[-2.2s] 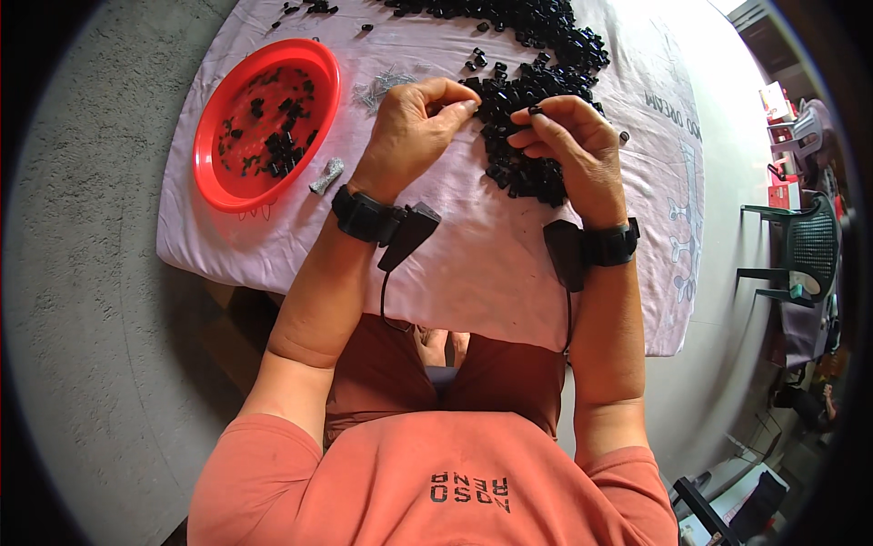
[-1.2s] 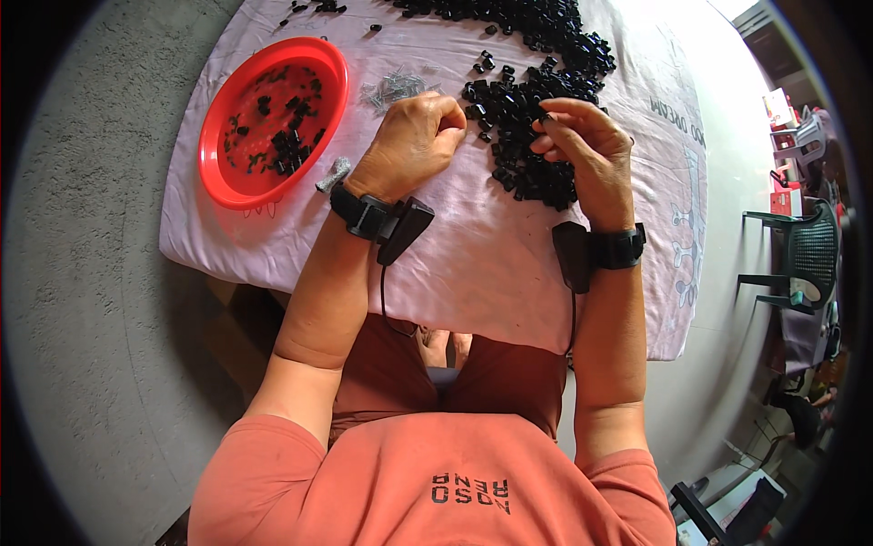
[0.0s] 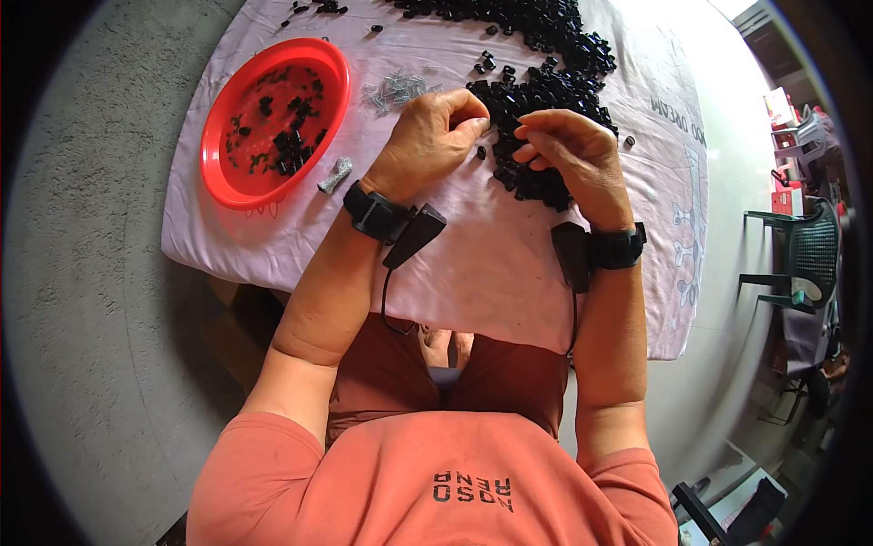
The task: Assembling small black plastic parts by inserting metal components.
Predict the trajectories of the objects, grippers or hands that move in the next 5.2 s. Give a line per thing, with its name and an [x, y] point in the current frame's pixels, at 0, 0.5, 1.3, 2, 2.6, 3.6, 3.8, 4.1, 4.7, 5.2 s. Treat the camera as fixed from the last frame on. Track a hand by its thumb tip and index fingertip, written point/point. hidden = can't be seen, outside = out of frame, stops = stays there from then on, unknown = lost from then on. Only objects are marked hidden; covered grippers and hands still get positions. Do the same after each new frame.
small black plastic part: [522, 126] [517, 134] [527, 124] [515, 131] [512, 134] [512, 135] [514, 134] [509, 135] [509, 140] [515, 130]
tiny metal spring: [490, 124] [506, 121] [494, 122] [507, 131] [506, 133] [510, 134] [511, 133] [506, 133] hidden hidden
left hand: [481, 121]/[483, 119] [498, 120]/[502, 118] [482, 122]/[483, 116] [496, 133]/[497, 128] [493, 134]/[494, 130] [502, 133]/[506, 129] [502, 132]/[505, 129] [500, 131]/[503, 127] [500, 136]/[505, 128] [478, 125]/[484, 118]
right hand: [532, 135]/[523, 123] [525, 139]/[522, 128] [536, 131]/[525, 117] [528, 138]/[518, 123] [522, 144]/[513, 127] [521, 148]/[515, 124] [522, 148]/[517, 123] [518, 150]/[514, 123] [515, 150]/[510, 129] [522, 144]/[516, 121]

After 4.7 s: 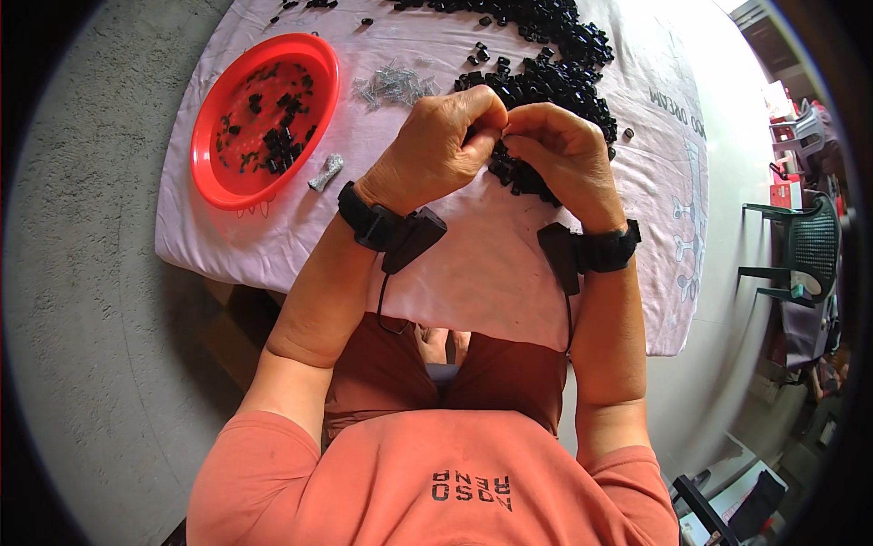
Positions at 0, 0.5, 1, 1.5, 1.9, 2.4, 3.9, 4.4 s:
small black plastic part: [503, 132] [510, 123] [515, 119] [513, 118] [511, 117] [510, 125] [503, 130] [506, 123]
small black plastic part: [474, 146] [474, 146] [483, 138] [485, 108] [493, 111] [503, 116] stops
left hand: [494, 129]/[499, 121] [472, 118]/[478, 111] [472, 141]/[479, 130] [476, 114]/[492, 105] [483, 110]/[496, 103] [492, 114]/[503, 107] [486, 111]/[499, 105] [493, 120]/[502, 112]
right hand: [510, 143]/[505, 121] [517, 136]/[511, 113] [523, 128]/[511, 110] [520, 129]/[510, 110] [520, 132]/[509, 109] [516, 138]/[507, 112] [515, 141]/[512, 97] [514, 139]/[511, 96]

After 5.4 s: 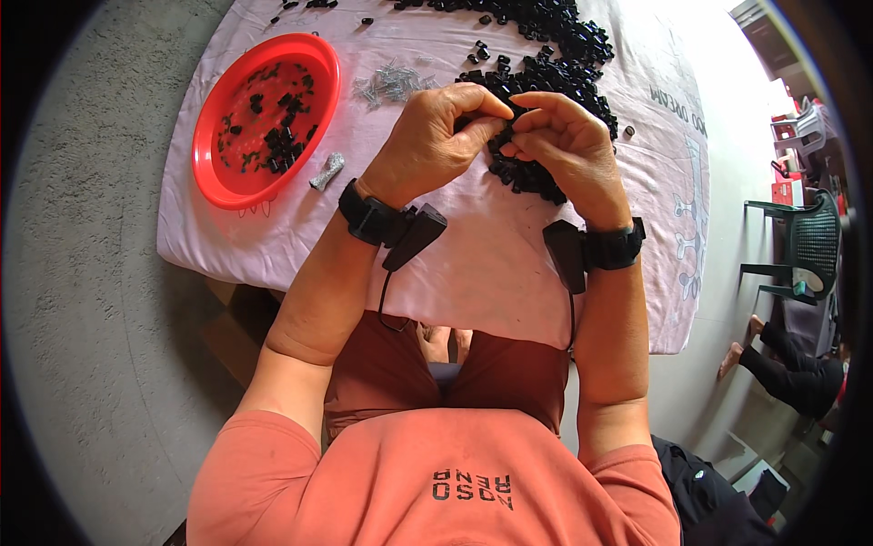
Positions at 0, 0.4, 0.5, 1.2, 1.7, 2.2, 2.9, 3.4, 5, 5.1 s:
left hand: [499, 124]/[506, 116] [499, 122]/[506, 116] [499, 123]/[506, 117] [494, 113]/[504, 108] [495, 114]/[506, 109] [502, 119]/[513, 103] [511, 141]/[519, 106] [512, 146]/[519, 115] stops

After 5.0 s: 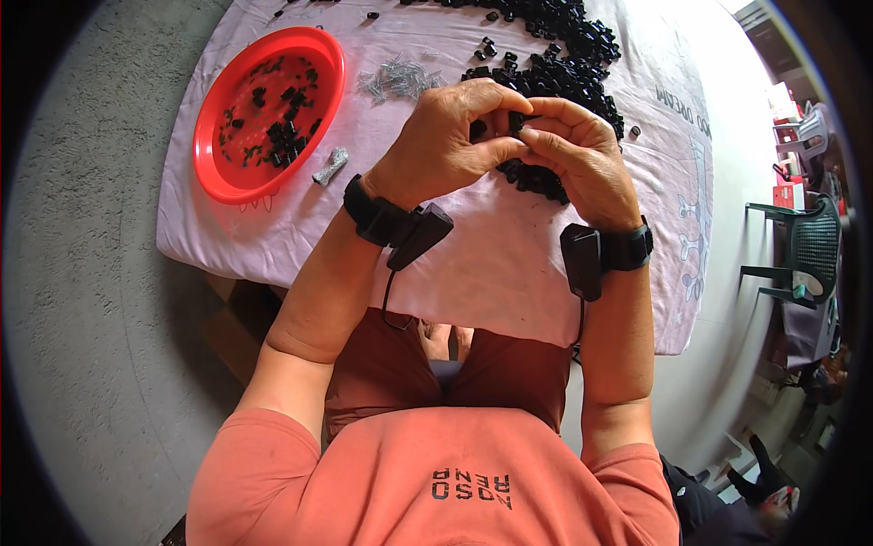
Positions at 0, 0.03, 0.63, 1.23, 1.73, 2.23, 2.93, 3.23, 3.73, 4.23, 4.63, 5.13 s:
small black plastic part: [517, 123] [517, 123] [513, 128] [504, 116] [478, 78] [517, 115] [527, 123] [536, 124] [552, 133] [541, 124] [362, 91] hidden
small black plastic part: [514, 121] [514, 122] [511, 127] [502, 114] [474, 76] [515, 115] [524, 122] [533, 124] [549, 133] [538, 123] [359, 91] hidden
left hand: [521, 146]/[530, 109] [520, 147]/[530, 111] [515, 148]/[526, 118] [507, 132]/[511, 107] [488, 87]/[494, 85] [512, 124]/[517, 111] [521, 136]/[531, 114] [530, 132]/[542, 119] [542, 138]/[555, 122] [535, 137]/[546, 125] [369, 94]/[368, 83] [386, 110]/[387, 100]
right hand: [531, 129]/[520, 105] [531, 131]/[520, 106] [527, 134]/[519, 108] [539, 124]/[528, 100] [549, 112]/[538, 92] [538, 117]/[526, 104] [542, 122]/[530, 92] [550, 123]/[534, 93] [569, 132]/[550, 104] [556, 126]/[536, 87] [625, 90]/[600, 74] [631, 93]/[604, 70]

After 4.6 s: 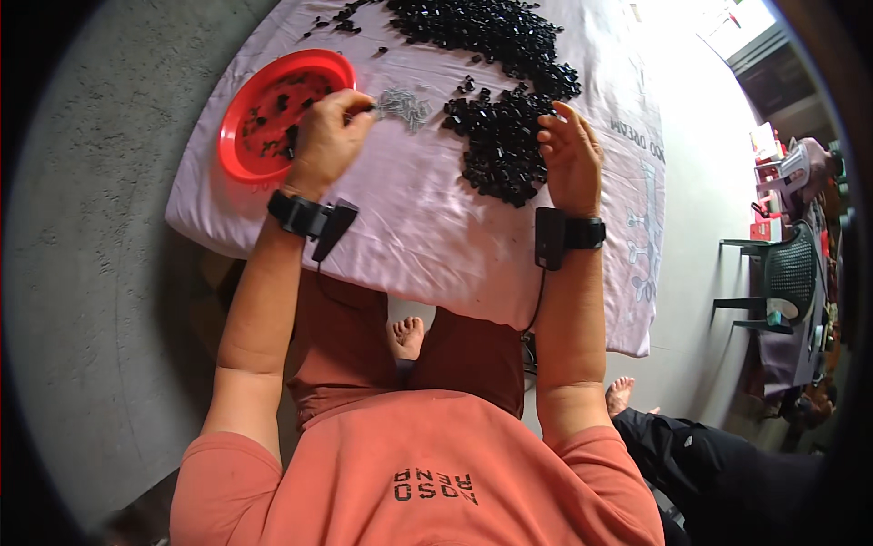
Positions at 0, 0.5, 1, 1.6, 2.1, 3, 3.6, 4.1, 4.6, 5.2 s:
small black plastic part: hidden hidden hidden hidden hidden [493, 139] [490, 143] [505, 126] stops
left hand: [373, 111]/[373, 103] [384, 125]/[386, 117] [446, 156]/[450, 135] [447, 151]/[452, 143] [447, 160]/[462, 144] [469, 139]/[468, 143] [492, 135]/[488, 138] [426, 198]/[408, 156] [415, 199]/[404, 180] [396, 140]/[411, 127]
right hand: [576, 117]/[557, 105] [583, 121]/[562, 103] [576, 120]/[567, 101] [543, 124]/[542, 101] [537, 123]/[533, 101] [504, 137]/[499, 130] [495, 147]/[491, 142] [515, 129]/[509, 118] stops

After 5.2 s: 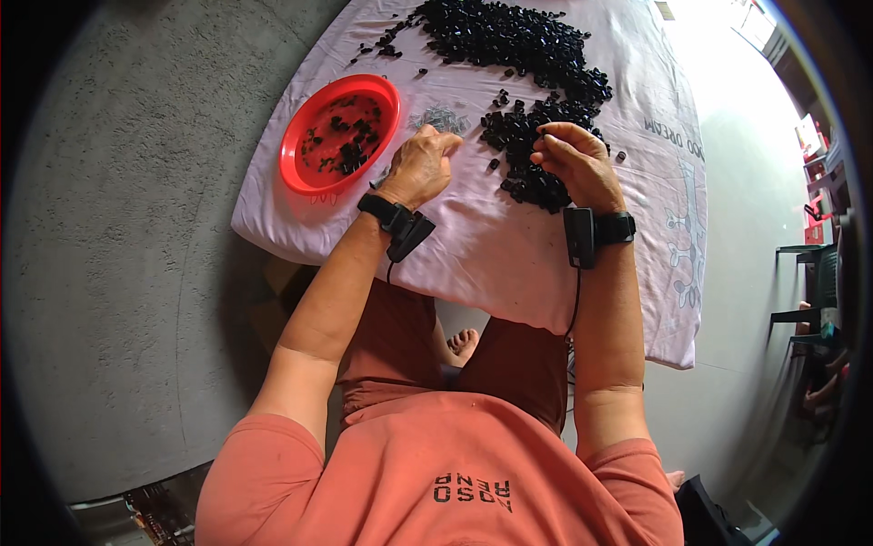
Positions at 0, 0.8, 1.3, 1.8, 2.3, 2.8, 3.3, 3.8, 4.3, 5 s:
small black plastic part: [542, 132] [530, 137] [517, 148] [511, 153] [514, 152] [515, 149] [515, 149] [510, 151] stops
small black plastic part: [494, 164] [494, 164] [494, 164] [494, 164] [494, 164] [494, 164] [493, 162] [501, 143] [507, 145] [507, 147]
tiny metal spring: hidden [450, 158] [512, 142] [509, 147] [513, 149] hidden hidden hidden hidden hidden
left hand: [440, 155]/[453, 142] [450, 159]/[448, 155] [506, 141]/[507, 140] [500, 145]/[501, 142] [507, 147]/[506, 143] [491, 141]/[493, 141] [486, 164]/[483, 156] [493, 142]/[499, 136] [500, 142]/[505, 137] [500, 147]/[505, 143]
right hand: [548, 137]/[539, 128] [539, 142]/[529, 135] [524, 152]/[516, 147] [520, 155]/[513, 153] [520, 153]/[512, 155] [521, 149]/[515, 150] [523, 149]/[516, 151] [518, 153]/[511, 156] stops

